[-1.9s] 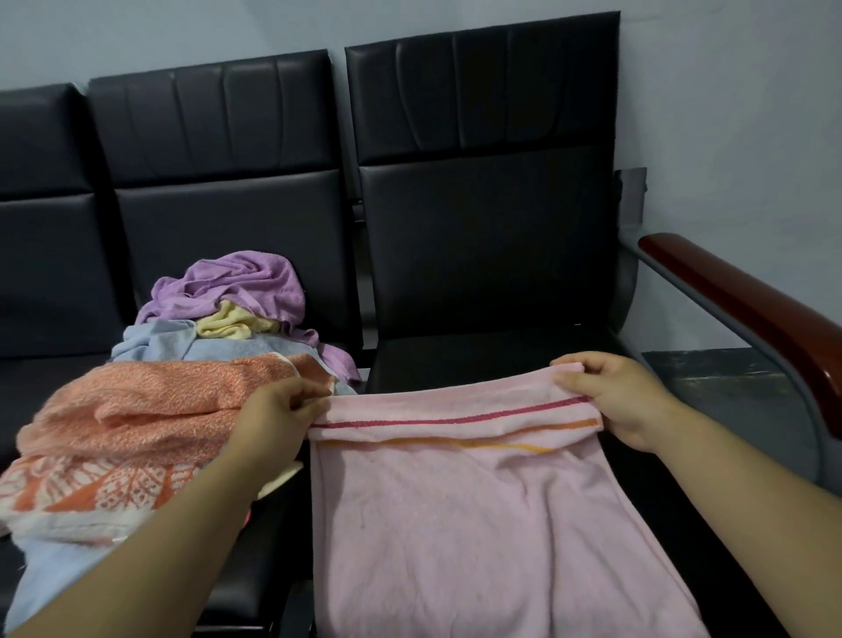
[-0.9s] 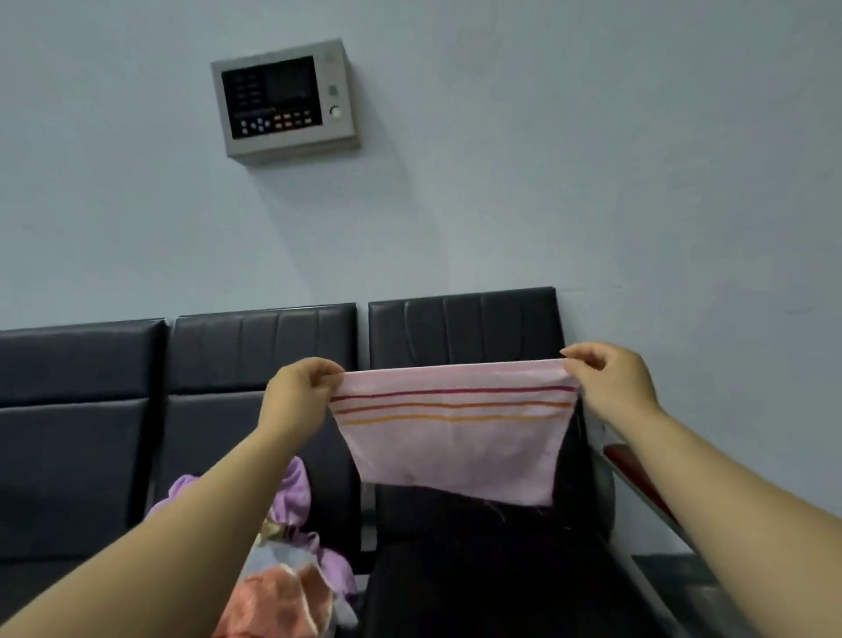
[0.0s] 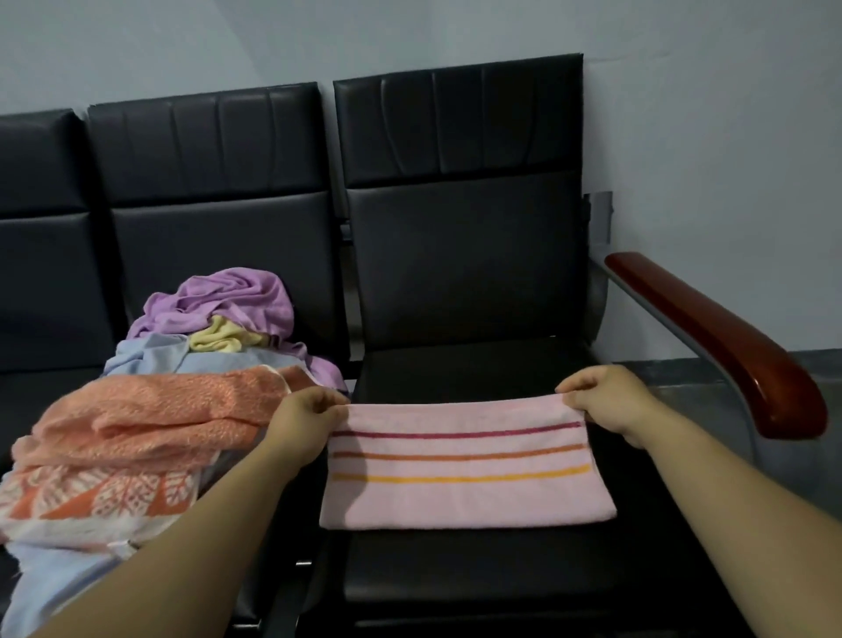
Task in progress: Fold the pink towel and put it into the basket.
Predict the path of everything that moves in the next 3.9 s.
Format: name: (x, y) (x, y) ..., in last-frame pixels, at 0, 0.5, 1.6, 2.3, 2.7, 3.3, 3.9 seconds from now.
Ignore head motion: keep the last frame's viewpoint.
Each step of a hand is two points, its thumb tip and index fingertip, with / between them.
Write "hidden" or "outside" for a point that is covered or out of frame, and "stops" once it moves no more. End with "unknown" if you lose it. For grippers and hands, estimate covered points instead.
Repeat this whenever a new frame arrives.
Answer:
pink striped towel: (463, 463) (479, 467) (473, 437) (459, 473) (460, 477) (454, 461) (442, 447)
left hand: (343, 410)/(347, 409) (407, 432)/(413, 419) (451, 519)/(465, 505) (397, 475)/(401, 463) (393, 420)/(400, 415) (392, 414)/(392, 406) (422, 509)/(430, 475)
right hand: (565, 399)/(556, 393) (538, 416)/(529, 406) (514, 546)/(508, 507) (516, 468)/(509, 455) (502, 414)/(496, 397) (479, 404)/(485, 397) (476, 497)/(460, 464)

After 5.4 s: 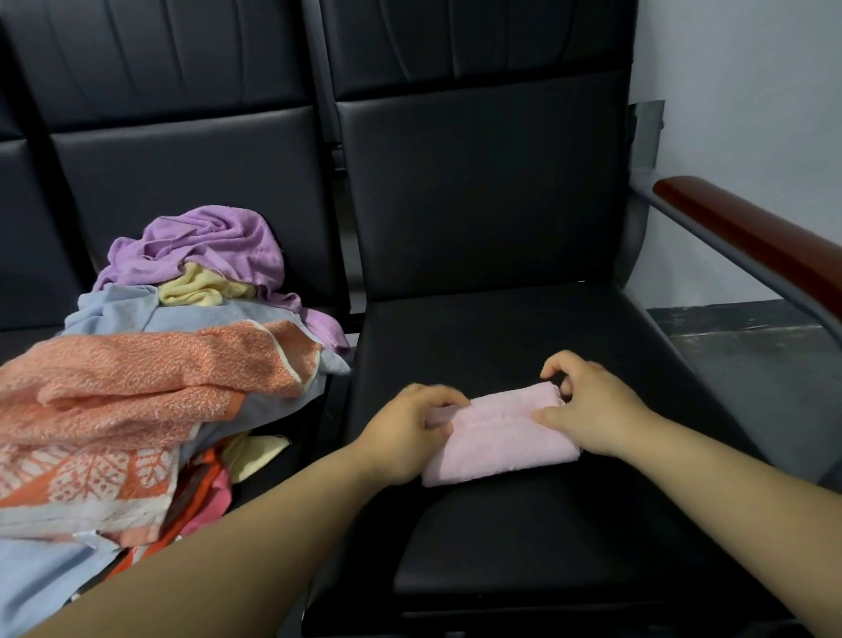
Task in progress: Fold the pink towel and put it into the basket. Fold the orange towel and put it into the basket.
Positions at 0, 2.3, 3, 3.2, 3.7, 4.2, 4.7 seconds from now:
pink striped towel: (497, 434) outside hidden hidden hidden hidden hidden
orange leaf-patterned towel: (132, 408) (132, 408) (132, 408) (132, 408) (186, 402) (371, 350) (531, 381)
left hand: (448, 427)/(467, 402) outside (388, 406)/(370, 359) (197, 379)/(171, 330) (103, 368)/(111, 351) (312, 263)/(317, 256) (417, 442)/(415, 407)
right hand: (538, 412)/(541, 380) outside (520, 401)/(518, 330) (325, 372)/(332, 304) (236, 359)/(236, 326) (434, 211)/(429, 204) (461, 450)/(457, 395)

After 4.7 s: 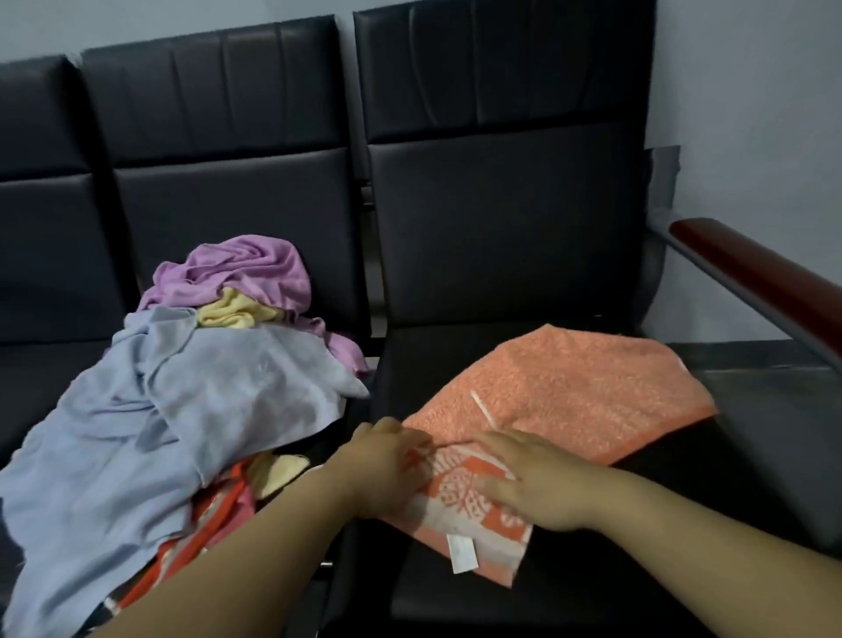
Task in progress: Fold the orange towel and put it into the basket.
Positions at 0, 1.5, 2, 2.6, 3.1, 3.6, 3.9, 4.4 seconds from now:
orange leaf-patterned towel: (546, 414) (547, 402) (531, 473) (531, 475) (529, 467) (522, 444) (545, 426) (623, 225)
left hand: (432, 470)/(431, 435) (454, 415)/(469, 413) (460, 430)/(477, 423) (438, 392)/(455, 398) (435, 411)/(451, 410) (436, 400)/(450, 406) (471, 462)/(474, 444) outside
right hand: (475, 480)/(473, 425) (532, 421)/(524, 416) (543, 437)/(533, 419) (542, 428)/(530, 424) (541, 476)/(529, 469) (542, 465)/(534, 456) (574, 395)/(556, 408) outside

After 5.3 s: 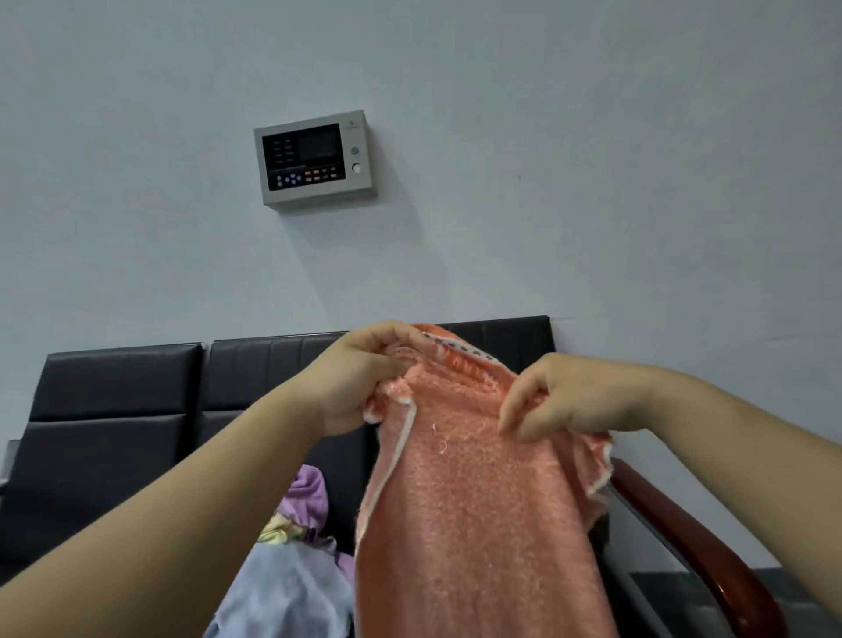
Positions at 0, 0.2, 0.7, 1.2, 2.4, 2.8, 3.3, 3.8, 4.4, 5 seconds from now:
orange leaf-patterned towel: (480, 506) (473, 496) (459, 506) (448, 494) outside outside outside outside outside outside
left hand: (415, 380)/(432, 359) (430, 437)/(449, 423) (408, 424)/(410, 412) (372, 409)/(402, 411) outside outside outside outside outside (362, 566)/(373, 563)
right hand: (516, 443)/(499, 435) (524, 392)/(503, 399) (483, 454)/(478, 443) (490, 408)/(461, 407) outside outside outside/(539, 637) outside/(550, 634) outside/(551, 633) (553, 549)/(541, 544)

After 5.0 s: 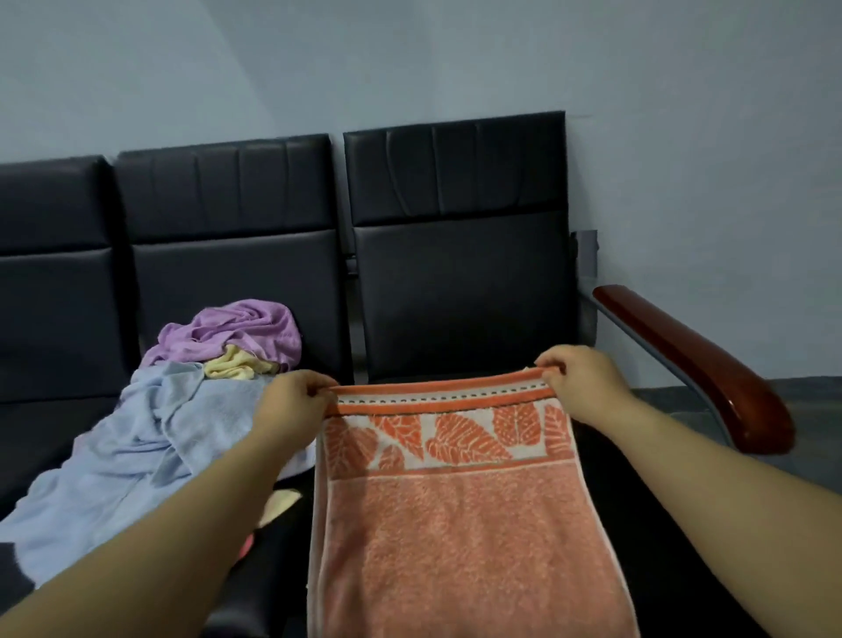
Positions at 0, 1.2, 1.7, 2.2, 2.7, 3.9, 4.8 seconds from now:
orange leaf-patterned towel: (460, 513) (464, 486) (453, 492) (453, 485) (466, 485) (474, 466) (462, 460)
left hand: (332, 394)/(343, 391) (350, 443)/(358, 443) (360, 440)/(364, 440) (366, 425)/(370, 419) (376, 456)/(377, 442) (463, 472)/(462, 467) (408, 546)/(454, 525)
right hand: (547, 371)/(534, 366) (547, 425)/(540, 418) (498, 430)/(498, 425) (497, 433)/(498, 426) (525, 449)/(520, 431) (520, 446)/(511, 441) (498, 552)/(485, 501)

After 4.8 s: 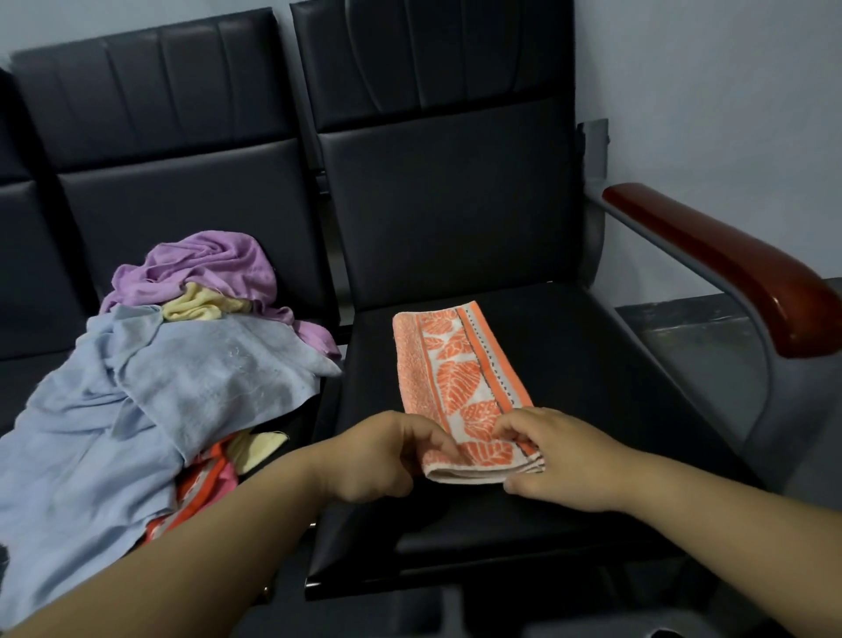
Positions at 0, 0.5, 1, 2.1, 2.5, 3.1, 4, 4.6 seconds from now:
orange leaf-patterned towel: (460, 392) (442, 368) (462, 469) (466, 447) (467, 438) (431, 391) (442, 385) (444, 389)
left hand: (406, 486)/(455, 461) (397, 410)/(392, 401) (380, 399)/(392, 390) (395, 389)/(395, 392) (419, 392)/(426, 365) (419, 412)/(416, 378) (395, 362)/(391, 353) (415, 385)/(429, 370)
right hand: (504, 485)/(488, 433) (500, 403)/(493, 390) (475, 374)/(471, 365) (480, 373)/(469, 367) (481, 372)/(471, 360) (461, 436)/(444, 391) (471, 382)/(466, 343) (462, 355)/(467, 340)

